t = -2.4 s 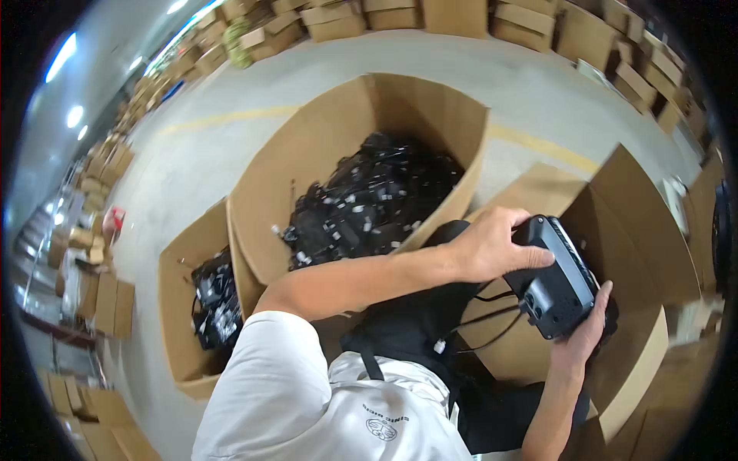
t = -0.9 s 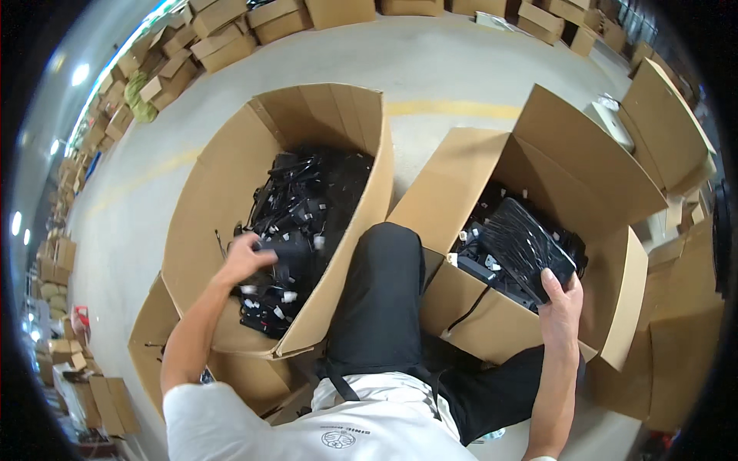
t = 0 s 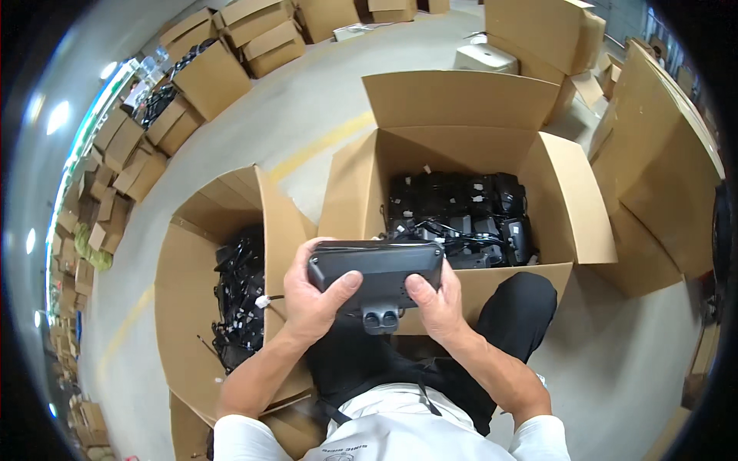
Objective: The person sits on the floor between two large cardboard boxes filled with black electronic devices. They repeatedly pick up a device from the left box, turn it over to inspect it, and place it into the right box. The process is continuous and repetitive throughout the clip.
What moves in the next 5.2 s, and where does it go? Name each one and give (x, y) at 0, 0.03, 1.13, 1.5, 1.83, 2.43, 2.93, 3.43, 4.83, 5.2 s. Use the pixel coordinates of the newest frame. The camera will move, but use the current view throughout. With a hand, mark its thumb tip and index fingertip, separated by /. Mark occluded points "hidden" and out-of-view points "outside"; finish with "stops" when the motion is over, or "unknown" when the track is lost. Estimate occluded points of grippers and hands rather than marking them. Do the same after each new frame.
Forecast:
black display unit with film-covered screen: (376, 244) (378, 245) (383, 263) (388, 253) (385, 256) (422, 246) (442, 240) (433, 258) (418, 246) (403, 285)
black display unit with mounting bracket: (376, 274) (377, 274) (379, 286) (386, 282) (387, 282) (365, 305) hidden hidden hidden hidden
black display unit with white label: hidden hidden hidden hidden hidden hidden hidden (232, 364) (401, 298) (413, 312)
left hand: (357, 276)/(332, 244) (361, 276)/(335, 243) (352, 291)/(341, 242) (364, 285)/(347, 258) (356, 273)/(355, 263) (319, 292)/(314, 277) (172, 441)/(159, 441) (244, 369)/(236, 359) (364, 314)/(367, 284) (369, 324)/(375, 297)
right hand: (404, 279)/(405, 251) (408, 279)/(407, 251) (391, 309)/(414, 260) (412, 281)/(415, 267) (403, 290)/(416, 262) (456, 264)/(458, 248) (472, 243)/(470, 235) (458, 253)/(459, 247) (441, 305)/(459, 258) (474, 284)/(453, 270)

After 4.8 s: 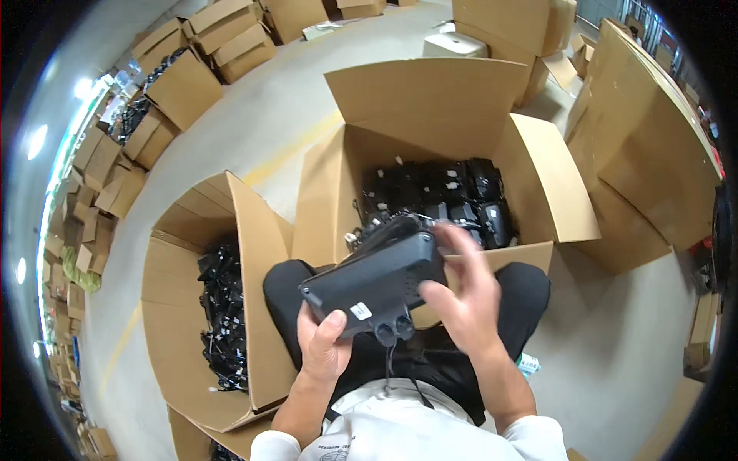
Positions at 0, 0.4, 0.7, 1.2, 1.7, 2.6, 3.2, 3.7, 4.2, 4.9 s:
black display unit with film-covered screen: (386, 234) (375, 274) (355, 298) (387, 267) (349, 107) hidden hidden hidden hidden hidden
black display unit with white label: (372, 288) (388, 298) (378, 313) (391, 293) (398, 120) (496, 224) (491, 241) (489, 243) (487, 252) (496, 234)
left hand: (337, 306)/(340, 276) (343, 316)/(351, 289) (352, 345)/(332, 308) (365, 335)/(344, 293) (387, 147)/(366, 128) (494, 246)/(490, 249) (488, 230)/(478, 234) (490, 224)/(483, 231) (490, 215)/(478, 223) (203, 282)/(206, 289)
right hand: (413, 292)/(429, 244) (445, 268)/(427, 256) (383, 323)/(397, 276) (376, 310)/(392, 251) (443, 180)/(440, 151) (507, 214)/(509, 202) (497, 259)/(496, 240) (499, 261)/(497, 239) (501, 265)/(496, 247) (509, 233)/(507, 221)

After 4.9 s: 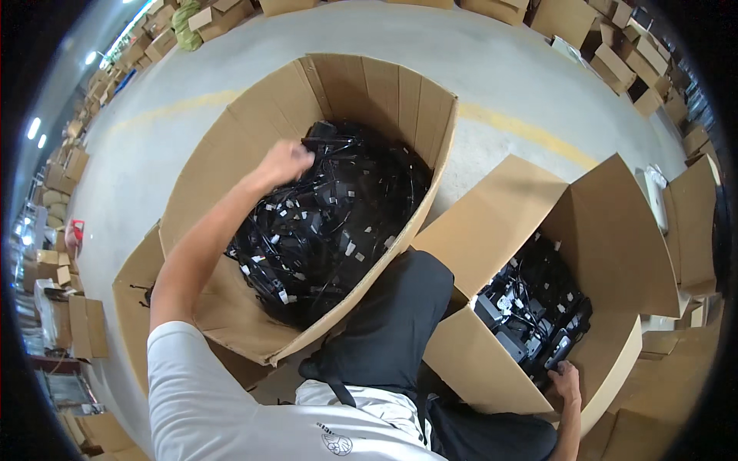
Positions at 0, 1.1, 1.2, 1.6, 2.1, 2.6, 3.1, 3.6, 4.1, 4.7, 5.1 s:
black display unit with white label: hidden hidden hidden (378, 213) (330, 138) (395, 199) (371, 310) (381, 249) (416, 280) (419, 282) (416, 295)
black display unit with film-covered screen: hidden hidden hidden hidden hidden (448, 237) (438, 260) (428, 221) (425, 220) (449, 253) (442, 272)
left hand: (321, 157)/(314, 164) (376, 229)/(368, 207) (383, 235)/(377, 212) (377, 225)/(376, 210) (329, 143)/(318, 142) (407, 256)/(390, 239) (443, 283)/(465, 196) (414, 182)/(399, 180) (423, 181)/(440, 189) (413, 280)/(414, 210) (396, 283)/(401, 228)
right hand: (549, 378)/(557, 369) (541, 372)/(544, 367) (540, 370)/(544, 366) (539, 366)/(544, 362) (538, 363)/(544, 353) (456, 226)/(435, 224) (445, 231)/(447, 212) (403, 294)/(431, 247) (462, 288)/(471, 262) (472, 295)/(473, 291) (420, 332)/(463, 288)

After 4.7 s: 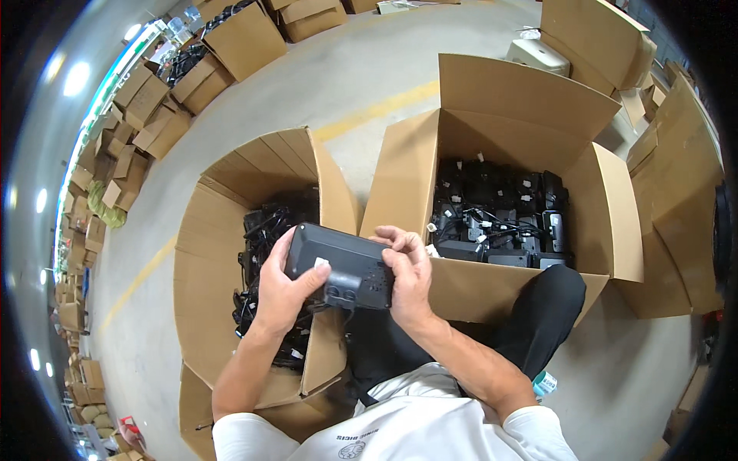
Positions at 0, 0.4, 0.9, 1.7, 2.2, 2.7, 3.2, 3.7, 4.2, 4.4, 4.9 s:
black display unit with white label: (343, 267) (334, 275) (339, 276) (478, 152) (466, 166) (475, 170) hidden hidden hidden hidden hidden
black display unit with film-covered screen: (346, 234) (339, 248) (340, 247) (496, 144) hidden hidden hidden hidden hidden hidden hidden
black display unit with speaker holes: hidden hidden hidden hidden hidden (287, 261) (256, 204) (368, 170) (315, 180) (400, 170) (374, 172)
black display unit with speaker holes: hidden hidden hidden hidden hidden hidden hidden (298, 270) (291, 189) (343, 194) (380, 203)
left hand: (328, 268)/(307, 227) (301, 274)/(301, 244) (316, 300)/(295, 246) (422, 146)/(424, 152) (228, 230)/(234, 232) (308, 271)/(297, 256) (247, 209)/(246, 200) (299, 279)/(294, 267) (284, 200)/(321, 188) (307, 196)/(312, 184) (367, 220)/(345, 192)
right hand: (389, 247)/(390, 244) (351, 295)/(371, 247) (360, 300)/(377, 242) (484, 148)/(479, 156) (466, 168)/(474, 172) (472, 178)/(483, 173) (284, 215)/(287, 177) (395, 147)/(394, 137) (327, 166)/(323, 158) (402, 132)/(399, 121) (404, 197)/(411, 170)

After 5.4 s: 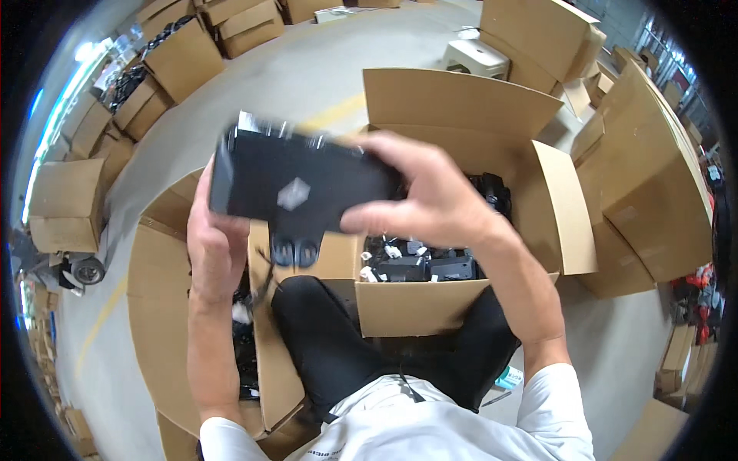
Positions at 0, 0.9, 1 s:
black display unit with speaker holes: (302, 184) (435, 195) (431, 194)
left hand: (274, 230)/(261, 160) (200, 279)/(202, 279) (206, 291)/(207, 291)
right hand: (351, 220)/(348, 156) (432, 186)/(431, 198) (430, 186)/(431, 198)

